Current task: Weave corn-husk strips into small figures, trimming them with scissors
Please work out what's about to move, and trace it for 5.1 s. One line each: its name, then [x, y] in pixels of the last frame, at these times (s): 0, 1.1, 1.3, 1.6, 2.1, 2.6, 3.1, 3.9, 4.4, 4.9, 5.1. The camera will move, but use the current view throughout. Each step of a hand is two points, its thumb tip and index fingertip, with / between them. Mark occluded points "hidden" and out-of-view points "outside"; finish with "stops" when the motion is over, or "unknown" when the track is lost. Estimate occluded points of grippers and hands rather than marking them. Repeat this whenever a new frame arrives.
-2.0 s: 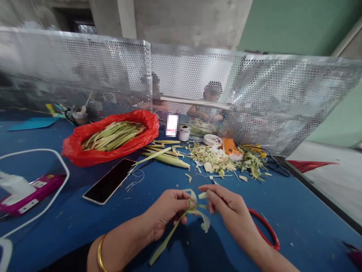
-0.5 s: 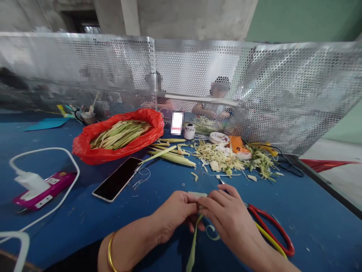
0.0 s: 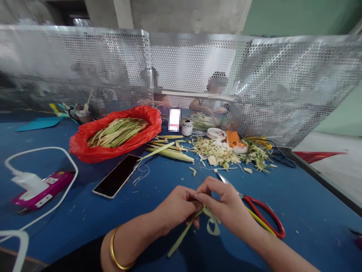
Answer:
pale green woven corn-husk figure: [201, 209] [205, 209] [206, 210] [204, 203] [200, 198] [203, 200] [190, 182] [189, 180] [194, 179] stops
left hand: [205, 204]/[204, 214] [213, 198]/[212, 209] [217, 208]/[216, 221] [210, 196]/[214, 207] [203, 184]/[210, 202] [205, 190]/[212, 208] [195, 176]/[199, 181] [193, 183]/[197, 179] [202, 186]/[204, 180] [202, 184]/[201, 184] [200, 183]/[198, 184]
right hand: [198, 193]/[199, 202] [200, 176]/[199, 180] [198, 177]/[199, 182] [209, 175]/[204, 166] [204, 181]/[203, 190] [208, 177]/[209, 186] [194, 190]/[192, 190] [209, 183]/[206, 186] [190, 195]/[187, 204] [193, 204]/[198, 217] [191, 207]/[195, 221]

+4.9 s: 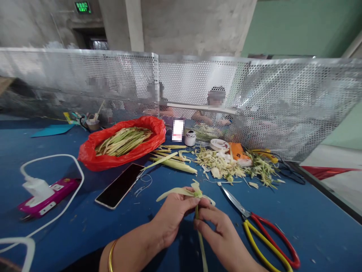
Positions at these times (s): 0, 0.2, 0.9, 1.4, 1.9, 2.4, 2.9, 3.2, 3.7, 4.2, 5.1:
pale green woven corn-husk figure: [197, 193] [197, 193] [203, 208] [206, 214] [211, 227] [211, 220] [211, 220] [210, 229] [213, 228] [205, 217] [205, 219]
left hand: [207, 198]/[205, 197] [204, 197]/[202, 198] [215, 210]/[207, 226] [213, 216]/[214, 227] [219, 240]/[224, 249] [217, 214]/[210, 231] [216, 211]/[209, 226] [218, 233]/[210, 237] [219, 224]/[213, 233] [212, 209]/[206, 219] [214, 216]/[213, 229]
right hand: [196, 219]/[202, 235] [195, 222]/[199, 239] [206, 199]/[204, 207] [210, 195]/[214, 203] [203, 203]/[206, 217] [206, 196]/[211, 205] [206, 195]/[210, 206] [204, 199]/[209, 209] [207, 192]/[204, 201] [207, 201]/[209, 210] [204, 203]/[206, 209]

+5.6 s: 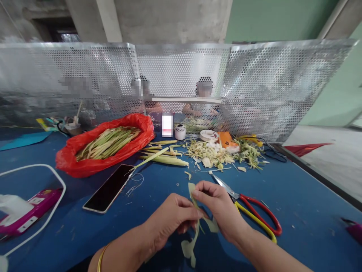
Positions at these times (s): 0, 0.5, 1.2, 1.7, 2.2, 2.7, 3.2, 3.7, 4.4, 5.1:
pale green woven corn-husk figure: [198, 214] [191, 205] [188, 183] [189, 187] [185, 185] [186, 187] [190, 195] [191, 199] [196, 208] [192, 196]
left hand: [204, 212]/[204, 223] [198, 195]/[196, 205] [193, 188]/[197, 190] [192, 189]/[195, 190] [189, 184]/[192, 182] [194, 189]/[192, 189] [199, 200]/[199, 201] [200, 198]/[199, 212] [203, 211]/[211, 222] [198, 194]/[201, 198]
right hand: [191, 188]/[199, 199] [197, 193]/[199, 203] [187, 203]/[189, 214] [188, 207]/[191, 218] [196, 198]/[198, 204] [194, 196]/[195, 206] [195, 189]/[194, 193] [195, 190]/[199, 199] [190, 194]/[197, 203] [204, 183]/[200, 182]

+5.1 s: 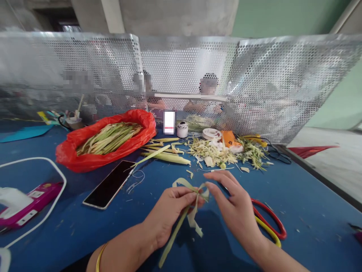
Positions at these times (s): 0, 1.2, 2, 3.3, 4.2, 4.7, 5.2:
pale green woven corn-husk figure: [195, 195] [189, 185] [192, 189] [191, 185] [193, 189] [196, 195] [199, 199]
left hand: [201, 194]/[204, 197] [194, 185]/[197, 187] [201, 192]/[199, 197] [196, 186]/[198, 189] [197, 192]/[200, 191] [200, 202]/[204, 204] [203, 198]/[204, 209]
right hand: [208, 183]/[204, 181] [193, 197]/[199, 211] [200, 192]/[205, 202] [208, 190]/[204, 189] [203, 187]/[204, 198] [199, 189]/[206, 202] [211, 175]/[209, 180]

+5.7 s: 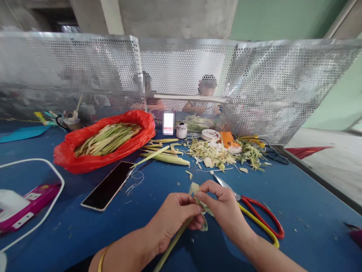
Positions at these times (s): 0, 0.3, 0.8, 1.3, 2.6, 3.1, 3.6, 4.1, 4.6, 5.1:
pale green woven corn-husk figure: [198, 202] [189, 185] [186, 182] [199, 203] [181, 187] [188, 191] [195, 191] [193, 186] [189, 188] [201, 199]
left hand: [206, 206]/[203, 213] [195, 186]/[193, 187] [186, 178]/[191, 183] [208, 210]/[206, 223] [186, 180]/[190, 180] [191, 184]/[196, 188] [196, 188]/[197, 194] [196, 186]/[193, 192] [193, 187]/[193, 190] [203, 205]/[201, 204]
right hand: [198, 190]/[199, 200] [194, 199]/[194, 208] [178, 207]/[180, 217] [202, 188]/[202, 202] [196, 228]/[182, 220] [193, 216]/[184, 217] [197, 188]/[199, 194] [194, 189]/[197, 197] [194, 208]/[186, 207] [206, 191]/[206, 197]

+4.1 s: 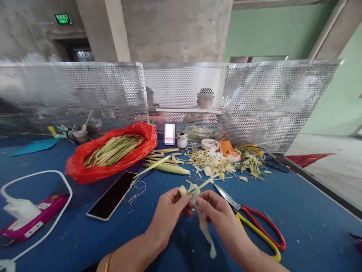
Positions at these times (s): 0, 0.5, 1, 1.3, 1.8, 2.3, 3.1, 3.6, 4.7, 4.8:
pale green woven corn-husk figure: [193, 194] [189, 195] [201, 206] [203, 209] [192, 199] [191, 203] [189, 199] [192, 201] [196, 204] [197, 205]
left hand: [195, 194]/[193, 199] [193, 195]/[193, 198] [202, 212]/[201, 212] [207, 216]/[203, 218] [191, 194]/[189, 202] [194, 200]/[191, 208] [191, 193]/[187, 201] [196, 197]/[191, 204] [195, 208]/[197, 215] [196, 209]/[198, 216]
right hand: [194, 197]/[196, 205] [193, 215]/[186, 214] [205, 199]/[205, 205] [201, 199]/[206, 210] [211, 200]/[205, 196] [199, 201]/[195, 206] [212, 204]/[208, 198] [219, 178]/[214, 180] [197, 207]/[198, 198] [196, 209]/[195, 197]

